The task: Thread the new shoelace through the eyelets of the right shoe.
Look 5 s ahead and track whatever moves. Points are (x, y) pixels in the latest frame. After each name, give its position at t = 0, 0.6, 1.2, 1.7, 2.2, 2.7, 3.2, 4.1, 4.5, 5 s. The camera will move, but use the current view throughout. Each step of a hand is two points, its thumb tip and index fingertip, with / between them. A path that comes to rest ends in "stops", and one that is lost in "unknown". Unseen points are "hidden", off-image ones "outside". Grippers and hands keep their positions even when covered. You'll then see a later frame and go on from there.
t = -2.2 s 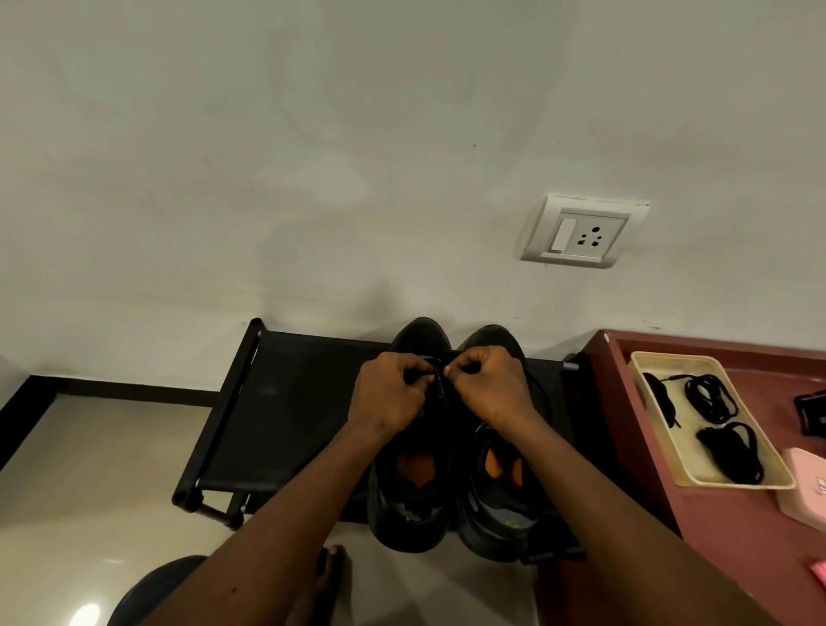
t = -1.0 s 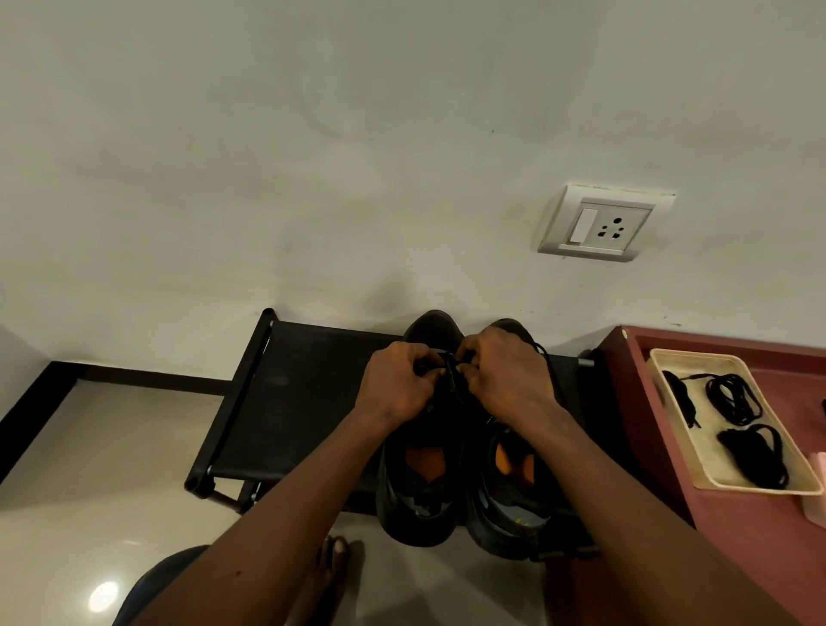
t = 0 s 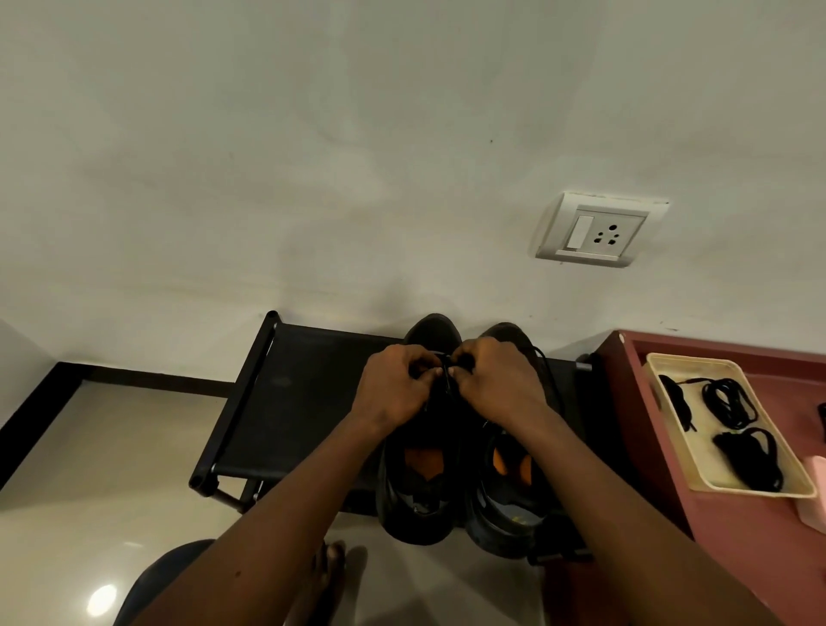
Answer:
black shoelace: (447, 363) (489, 345) (514, 362) (467, 368) (470, 368) (461, 349) (447, 336) (427, 354) (433, 345) (454, 322)
left hand: (436, 368)/(438, 359) (437, 371)/(438, 361) (446, 381)/(439, 348) (434, 390)/(419, 341) (433, 384)/(412, 341) (435, 384)/(415, 342) (455, 360)/(459, 344) (400, 342)/(407, 333) (416, 341)/(418, 337) (376, 333)/(376, 330)
right hand: (451, 366)/(450, 355) (501, 334)/(493, 337) (526, 315)/(520, 316) (476, 361)/(474, 363) (477, 361)/(487, 361) (465, 343)/(457, 334) (451, 303)/(435, 284) (440, 349)/(427, 306) (444, 341)/(441, 339) (528, 318)/(521, 325)

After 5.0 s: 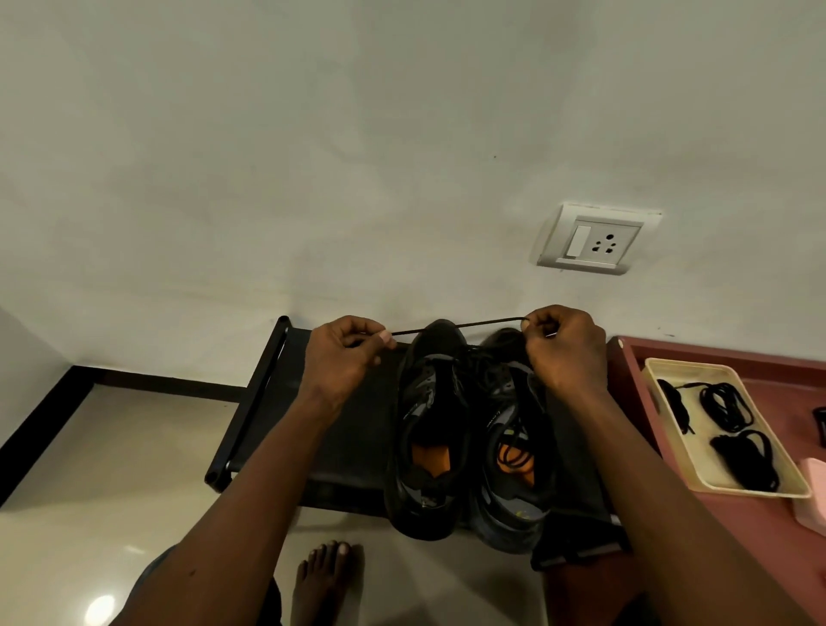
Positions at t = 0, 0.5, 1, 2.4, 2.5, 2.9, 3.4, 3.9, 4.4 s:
black shoelace: (460, 325) (436, 351) (439, 368) (427, 370) (426, 371) (426, 370) (426, 371) (426, 368) (417, 357)
left hand: (385, 336)/(385, 333) (429, 351)/(427, 341) (447, 385)/(417, 364) (429, 384)/(413, 353) (432, 383)/(414, 352) (431, 384)/(415, 354) (432, 387)/(415, 358) (417, 360)/(418, 360) (395, 338)/(392, 342)
right hand: (530, 323)/(523, 328) (443, 355)/(430, 335) (447, 360)/(444, 357) (432, 370)/(426, 363) (436, 368)/(430, 364) (436, 365)/(430, 361) (431, 368)/(424, 367) (432, 368)/(427, 365) (440, 366)/(433, 366)

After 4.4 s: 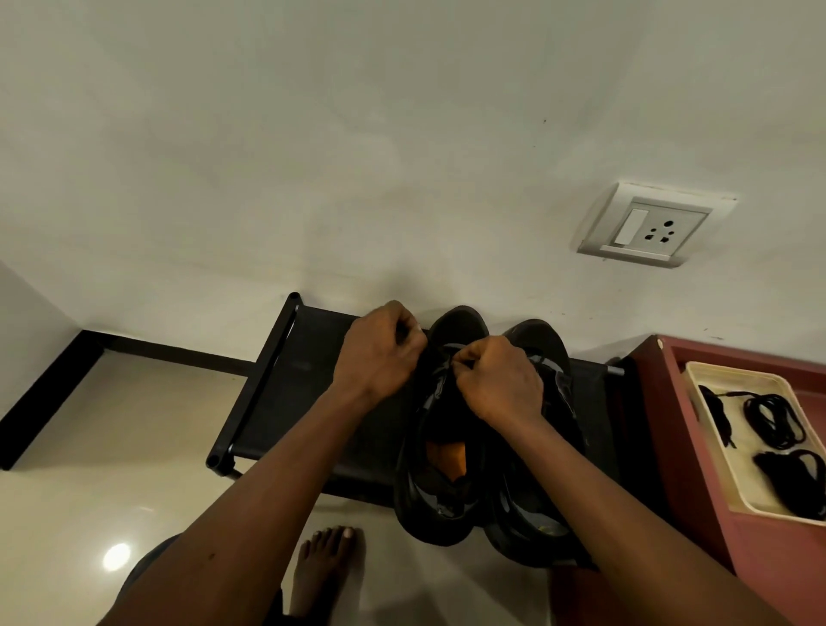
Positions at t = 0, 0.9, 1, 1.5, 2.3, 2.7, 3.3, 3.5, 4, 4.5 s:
black shoelace: (436, 346) (446, 355) (446, 355) (345, 298) (437, 354) (379, 299) (419, 335) (450, 340) (474, 359) (470, 371)
left hand: (413, 325)/(410, 329) (435, 354)/(443, 346) (433, 351)/(437, 349) (283, 271)/(296, 267) (427, 346)/(426, 354) (350, 278)/(356, 287) (398, 312)/(417, 311) (437, 329)/(449, 324) (464, 367)/(464, 357) (465, 372)/(459, 366)
right hand: (460, 356)/(453, 357) (457, 357)/(453, 354) (455, 357)/(452, 354) (454, 357)/(450, 351) (454, 359)/(453, 349) (454, 359)/(459, 348) (452, 368)/(470, 357) (452, 379)/(473, 371) (484, 383)/(482, 379) (461, 391)/(479, 378)

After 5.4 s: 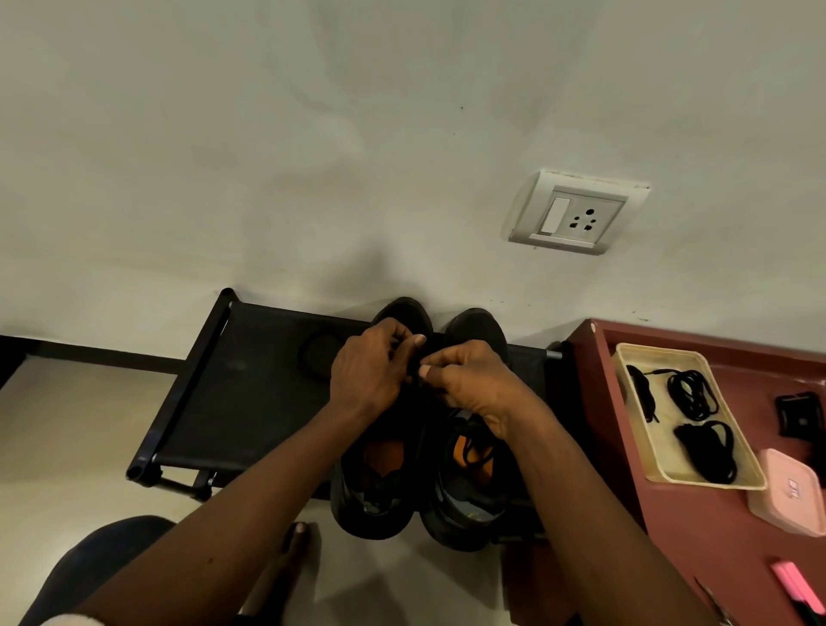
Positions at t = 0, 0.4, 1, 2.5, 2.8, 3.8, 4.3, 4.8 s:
black shoelace: (419, 359) (419, 359) (427, 357) (442, 343) (509, 312) (474, 321) (429, 365) (428, 352)
left hand: (419, 333)/(409, 340) (410, 324)/(406, 318) (410, 318)/(407, 314) (409, 385)/(385, 346) (414, 386)/(385, 340) (422, 392)/(379, 336) stops
right hand: (424, 373)/(414, 368) (420, 363)/(417, 366) (439, 354)/(432, 357) (457, 331)/(448, 337) (512, 288)/(504, 291) (485, 293)/(477, 294) (425, 372)/(428, 355) (433, 333)/(434, 328)

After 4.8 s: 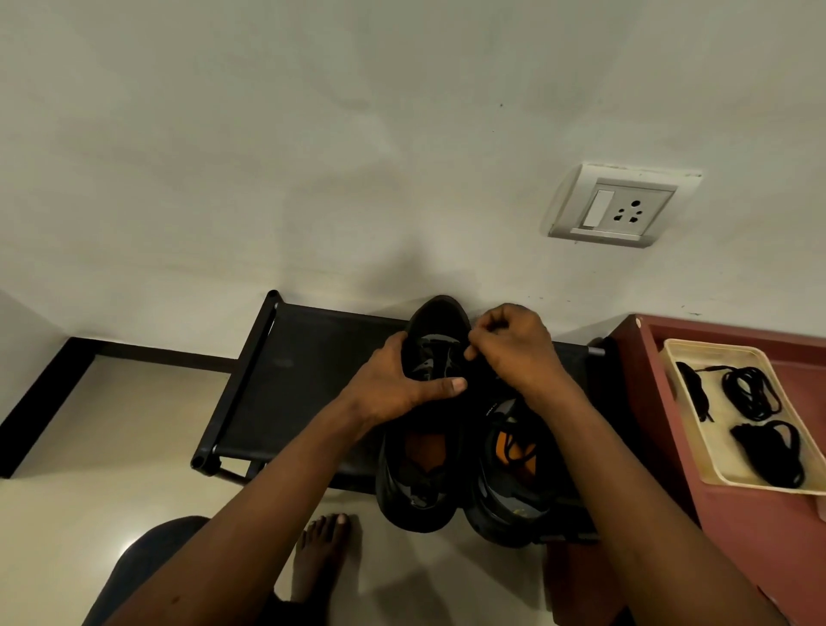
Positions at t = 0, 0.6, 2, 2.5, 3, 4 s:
black shoelace: (469, 348) (489, 304) (407, 311) (448, 332) (439, 333) (428, 352)
left hand: (466, 387)/(419, 336) (484, 335)/(474, 314) (379, 303)/(395, 297) (420, 323)/(425, 318) (427, 328)/(430, 323) (409, 363)/(409, 331)
right hand: (472, 330)/(474, 325) (489, 287)/(474, 252) (500, 314)/(508, 285) (482, 321)/(465, 312) (445, 338)/(435, 313) (432, 363)/(434, 367)

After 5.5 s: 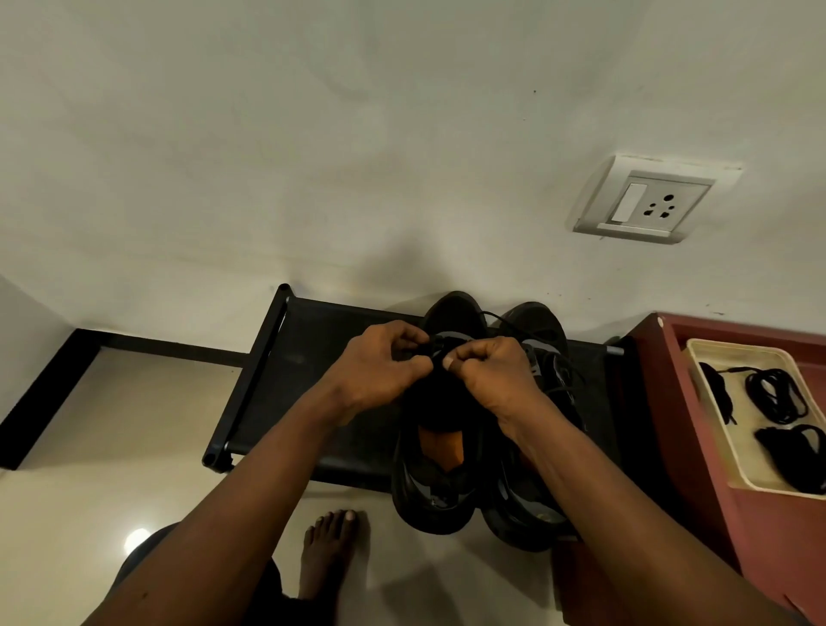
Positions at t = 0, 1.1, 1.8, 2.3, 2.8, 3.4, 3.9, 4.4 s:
black shoelace: (440, 352) (401, 315) (446, 352) (442, 355) (367, 288) (432, 335) (370, 290) (435, 347)
left hand: (429, 360)/(431, 333) (369, 299)/(378, 303) (439, 350)/(433, 350) (436, 348)/(426, 375) (351, 236)/(354, 251) (423, 326)/(423, 335) (343, 235)/(353, 237) (430, 353)/(427, 356)
right hand: (443, 363)/(437, 361) (446, 355)/(449, 352) (453, 357)/(450, 352) (451, 356)/(451, 353) (446, 357)/(458, 338) stops

